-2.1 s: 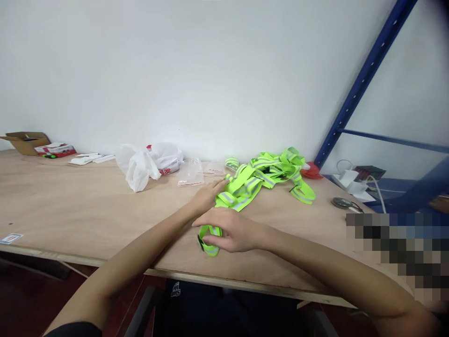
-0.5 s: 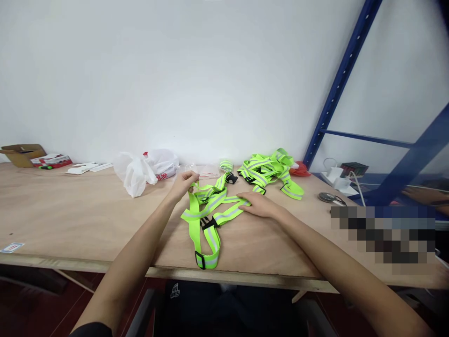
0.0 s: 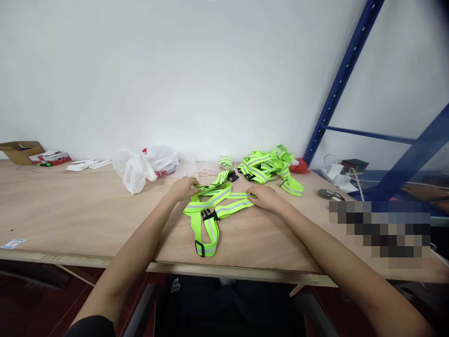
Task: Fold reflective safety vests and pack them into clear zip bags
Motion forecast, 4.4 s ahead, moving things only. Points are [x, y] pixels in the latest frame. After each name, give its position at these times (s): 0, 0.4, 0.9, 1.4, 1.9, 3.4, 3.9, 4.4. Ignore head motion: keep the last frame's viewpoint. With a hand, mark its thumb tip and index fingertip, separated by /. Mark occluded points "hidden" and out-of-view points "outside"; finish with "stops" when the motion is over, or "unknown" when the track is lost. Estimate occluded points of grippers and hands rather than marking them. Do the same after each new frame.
neon green reflective strap vest: [213, 203] [216, 201] [224, 201] [225, 200] [231, 200] [245, 198] [240, 196] [240, 205]
left hand: [202, 190]/[200, 189] [203, 179]/[198, 186] [200, 173]/[201, 177] [212, 180]/[214, 176] [219, 194]/[221, 184] [230, 202]/[230, 203] [218, 176]/[216, 179] [224, 198]/[222, 197]
right hand: [248, 197]/[246, 196] [249, 199]/[251, 197] [259, 199]/[262, 198] [233, 214]/[235, 211] [240, 211]/[233, 211] [272, 189]/[266, 186] unknown

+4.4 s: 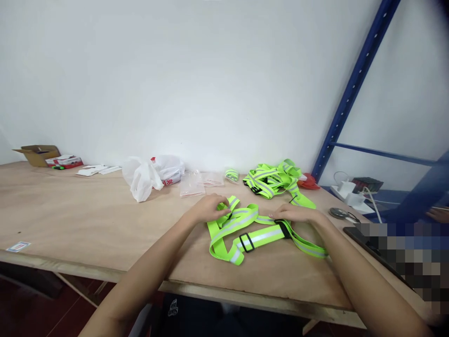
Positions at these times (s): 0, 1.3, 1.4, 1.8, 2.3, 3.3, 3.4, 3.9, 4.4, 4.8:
neon green reflective strap vest: [247, 221] [250, 210] [251, 208] [247, 213] [246, 215] [253, 209] [252, 209] [250, 215] [250, 223] [236, 224]
left hand: [230, 213]/[228, 210] [210, 180]/[207, 177] [224, 197]/[224, 182] [212, 201]/[221, 197] [223, 219]/[221, 209] [203, 201]/[194, 205] [213, 200]/[210, 199] [233, 224]/[240, 211] [215, 244]/[222, 230] [179, 245]/[187, 228]
right hand: [271, 217]/[276, 219] [267, 205]/[258, 195] [269, 206]/[260, 195] [267, 209]/[259, 198] [262, 215]/[256, 208] [284, 204]/[274, 197] [280, 205]/[270, 195] [267, 206]/[260, 193] [258, 215]/[256, 198] [262, 211]/[258, 198]

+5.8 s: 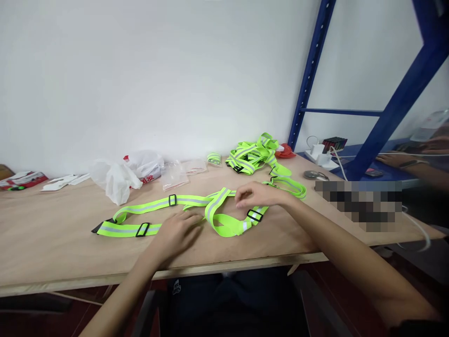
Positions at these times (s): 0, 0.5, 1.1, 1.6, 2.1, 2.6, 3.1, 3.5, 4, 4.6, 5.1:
neon green reflective strap vest: [213, 206] [215, 209] [207, 212] [201, 211] stops
left hand: [198, 226]/[204, 221] [191, 222]/[191, 232] [181, 221]/[187, 224] [182, 222]/[185, 223] [178, 221]/[182, 221] [177, 221]/[183, 221] [173, 210]/[176, 207] [274, 230]/[273, 203] [261, 231]/[265, 223] [256, 233]/[259, 232] [261, 237]/[262, 230]
right hand: [236, 207]/[236, 206] [246, 238]/[238, 231] [254, 220]/[256, 223] [268, 232]/[259, 226] [278, 204]/[279, 207] [303, 192]/[302, 195] [293, 201]/[292, 199] [274, 214]/[270, 207] [293, 220]/[288, 210] [310, 202]/[308, 205] [312, 201]/[311, 202]

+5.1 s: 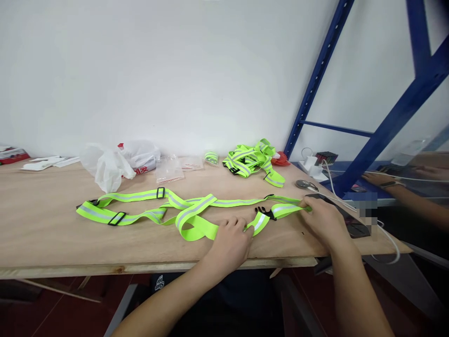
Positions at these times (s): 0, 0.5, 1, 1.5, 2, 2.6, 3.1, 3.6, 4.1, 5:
neon green reflective strap vest: [194, 209] [196, 208] [198, 208] [196, 207] [194, 211] [205, 201] [210, 198] [208, 196] [224, 184] [234, 174]
left hand: [250, 239]/[252, 232] [233, 243]/[233, 227] [212, 237]/[200, 248] [209, 230]/[215, 227] [247, 265]/[246, 237] [246, 277]/[250, 248] [208, 194]/[207, 188] [202, 194]/[198, 192] [199, 198]/[201, 200] [202, 183]/[205, 179]
right hand: [301, 209]/[300, 210] [280, 213]/[272, 206] [272, 214]/[274, 216] [292, 205]/[292, 201] unknown

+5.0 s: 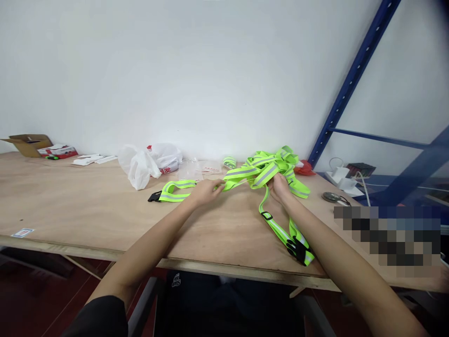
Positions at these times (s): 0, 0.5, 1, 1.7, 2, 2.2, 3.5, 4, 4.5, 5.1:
neon green reflective strap vest: [256, 180] [252, 185] [254, 185] [258, 182] [259, 181] [259, 184] hidden [255, 197] [252, 194] [244, 191]
left hand: [223, 186]/[225, 183] [231, 204]/[231, 192] [227, 203]/[222, 202] [203, 170]/[201, 175] [194, 163]/[192, 169] [188, 160]/[186, 165] [230, 184]/[230, 174] [249, 197]/[241, 191] [242, 188]/[238, 188] [236, 176]/[226, 174]

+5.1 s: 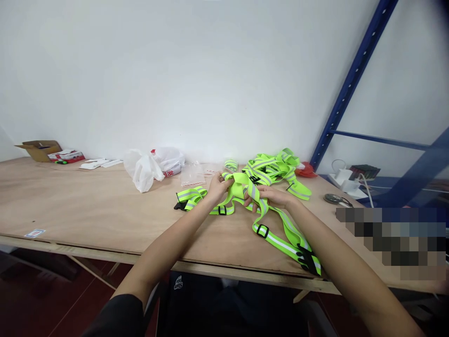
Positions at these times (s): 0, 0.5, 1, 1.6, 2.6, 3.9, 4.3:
neon green reflective strap vest: [246, 193] [247, 192] [249, 197] [251, 202] [249, 196] [253, 196] [253, 196]
left hand: [237, 178]/[227, 176] [238, 177]/[227, 173] [243, 186]/[236, 181] [248, 200]/[248, 189] [242, 191]/[237, 183] [242, 191]/[238, 186] [236, 187]/[236, 189]
right hand: [252, 196]/[246, 199] [251, 196]/[243, 193] [250, 187]/[248, 186] [246, 189]/[245, 187] [250, 187]/[247, 184] [257, 178]/[256, 174] [265, 173]/[265, 169]

